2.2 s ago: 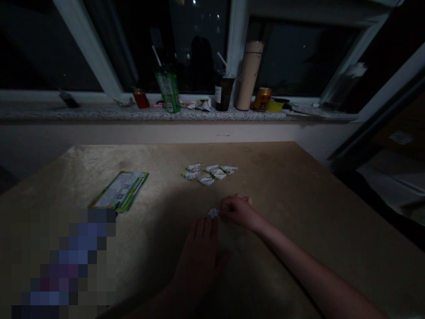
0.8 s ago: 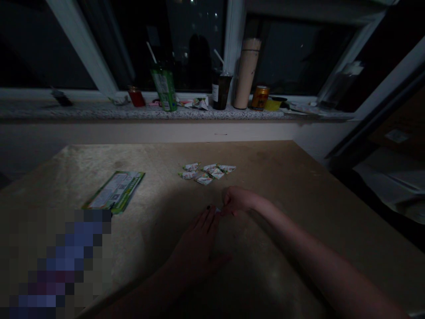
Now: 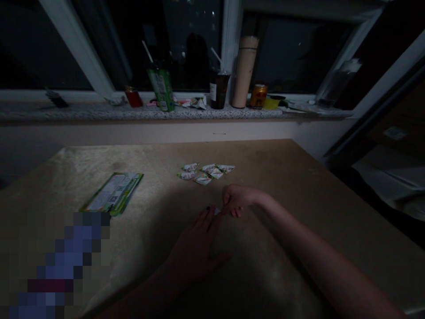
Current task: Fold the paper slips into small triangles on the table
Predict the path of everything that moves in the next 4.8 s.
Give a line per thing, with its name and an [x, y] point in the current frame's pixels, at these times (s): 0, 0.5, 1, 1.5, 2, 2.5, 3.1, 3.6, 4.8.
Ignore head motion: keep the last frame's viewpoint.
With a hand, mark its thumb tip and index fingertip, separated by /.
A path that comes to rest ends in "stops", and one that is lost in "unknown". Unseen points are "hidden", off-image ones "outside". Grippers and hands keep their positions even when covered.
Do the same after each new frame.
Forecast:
small white and green printed paper slip: [216, 211] [215, 210] [211, 211] stops
left hand: [226, 255]/[222, 215] [219, 255]/[215, 217] [215, 255]/[209, 217] [210, 251]/[210, 218] [212, 256]/[210, 218] [213, 255]/[212, 218] [204, 224]/[206, 210] [202, 225]/[208, 206] [209, 222]/[213, 204]
right hand: [222, 215]/[231, 216] [222, 216]/[231, 216] [217, 217]/[230, 214] [211, 220]/[224, 219] [208, 221]/[222, 221] [211, 214]/[224, 219] [210, 216]/[212, 214] [210, 217]/[207, 204] [207, 217]/[209, 217]

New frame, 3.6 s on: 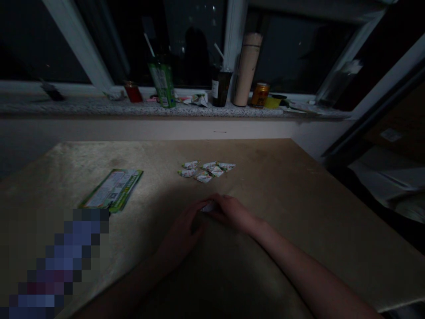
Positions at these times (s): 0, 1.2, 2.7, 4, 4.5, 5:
left hand: [202, 223]/[209, 204] [209, 220]/[213, 202] [209, 221]/[217, 205] [210, 216]/[205, 193] [212, 222]/[211, 200] [213, 223]/[209, 229]
right hand: [210, 214]/[207, 202] [207, 215]/[209, 215] [211, 214]/[207, 218] [215, 213]/[209, 209] [212, 212]/[211, 210] [211, 212]/[214, 214]

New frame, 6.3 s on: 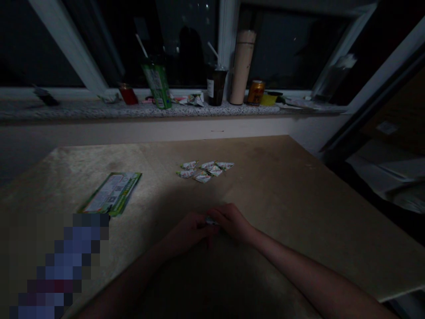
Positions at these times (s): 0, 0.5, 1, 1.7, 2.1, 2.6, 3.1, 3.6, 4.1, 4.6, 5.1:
small white and green printed paper slip: [210, 222] [207, 218] [207, 210] [213, 209] [208, 220] [208, 214] [208, 212] [209, 219] [208, 216] [211, 219] [210, 221]
left hand: [219, 229]/[211, 247] [217, 222]/[209, 242] [211, 215]/[209, 231] [206, 211]/[201, 227] [205, 211]/[204, 224] [206, 213]/[206, 225] [209, 211]/[202, 230] [207, 212]/[205, 233] [216, 226]/[207, 247] [215, 219]/[208, 242] [217, 225]/[209, 242]
right hand: [207, 212]/[214, 228] [207, 212]/[214, 226] [210, 208]/[211, 221] [207, 216]/[215, 229] [205, 226]/[218, 235] [207, 222]/[213, 236] [207, 224]/[210, 237] [211, 210]/[212, 226] [212, 210]/[218, 223] [213, 210]/[219, 223] [210, 213]/[218, 224]

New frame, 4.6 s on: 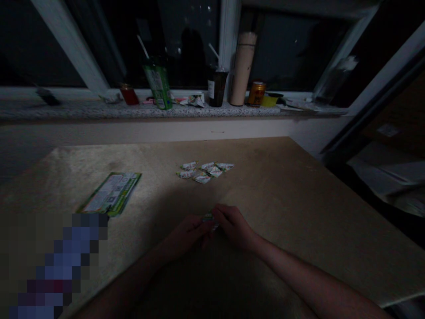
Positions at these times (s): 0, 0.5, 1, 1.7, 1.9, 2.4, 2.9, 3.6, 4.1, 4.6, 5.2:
small white and green printed paper slip: [210, 221] [210, 223] [215, 228] [212, 216] [212, 218] [212, 219] [210, 221] [210, 222] [207, 219] [209, 215] [210, 218]
left hand: [214, 221]/[207, 243] [216, 227]/[208, 244] [213, 220]/[207, 244] [212, 218]/[212, 206] [211, 220]/[213, 210] [208, 220]/[211, 215] [207, 221]/[210, 218] [207, 223]/[208, 220] [204, 219]/[205, 219] [206, 213]/[206, 212] [207, 210]/[209, 210]
right hand: [212, 212]/[218, 225] [210, 214]/[217, 226] [209, 214]/[215, 224] [211, 210]/[211, 213] [211, 212]/[211, 215] [213, 216]/[212, 216] [214, 219]/[211, 218] [215, 223]/[211, 222] [209, 221]/[206, 219] [209, 213]/[212, 214] [211, 212]/[211, 212]

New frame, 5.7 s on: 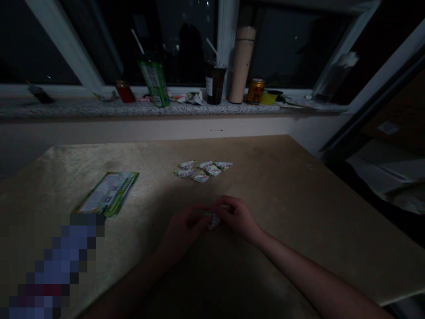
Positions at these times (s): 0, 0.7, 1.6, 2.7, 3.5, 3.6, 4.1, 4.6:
small white and green printed paper slip: [213, 220] [211, 218] [209, 218] [208, 207] [207, 202] stops
left hand: [208, 219]/[209, 211] [205, 215]/[205, 222] [208, 217]/[206, 217] [201, 203]/[199, 207] [196, 198]/[193, 205] [197, 199]/[194, 205] [196, 199]/[193, 205] [203, 206]/[199, 197]
right hand: [211, 209]/[214, 213] [213, 211]/[211, 214] [209, 211]/[211, 214] [216, 201]/[217, 204] [221, 195]/[223, 201] [222, 195]/[223, 199] [223, 194]/[224, 199] [224, 193]/[227, 201]

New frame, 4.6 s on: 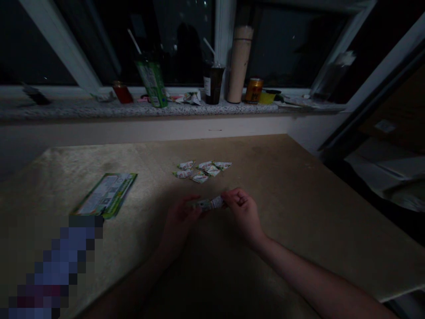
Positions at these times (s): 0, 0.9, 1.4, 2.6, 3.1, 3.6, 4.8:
small white and green printed paper slip: [209, 204] [208, 211] [210, 213] [209, 205] stops
left hand: [202, 206]/[198, 197] [209, 209]/[208, 219] [207, 214]/[202, 230] [195, 202]/[195, 218] [203, 210]/[197, 225] [207, 210]/[205, 227] [198, 203]/[209, 220]
right hand: [223, 194]/[226, 201] [211, 207]/[215, 225] [211, 210]/[216, 225] [211, 207]/[219, 222] [211, 208]/[216, 226] [209, 207]/[211, 227] [215, 202]/[216, 211]

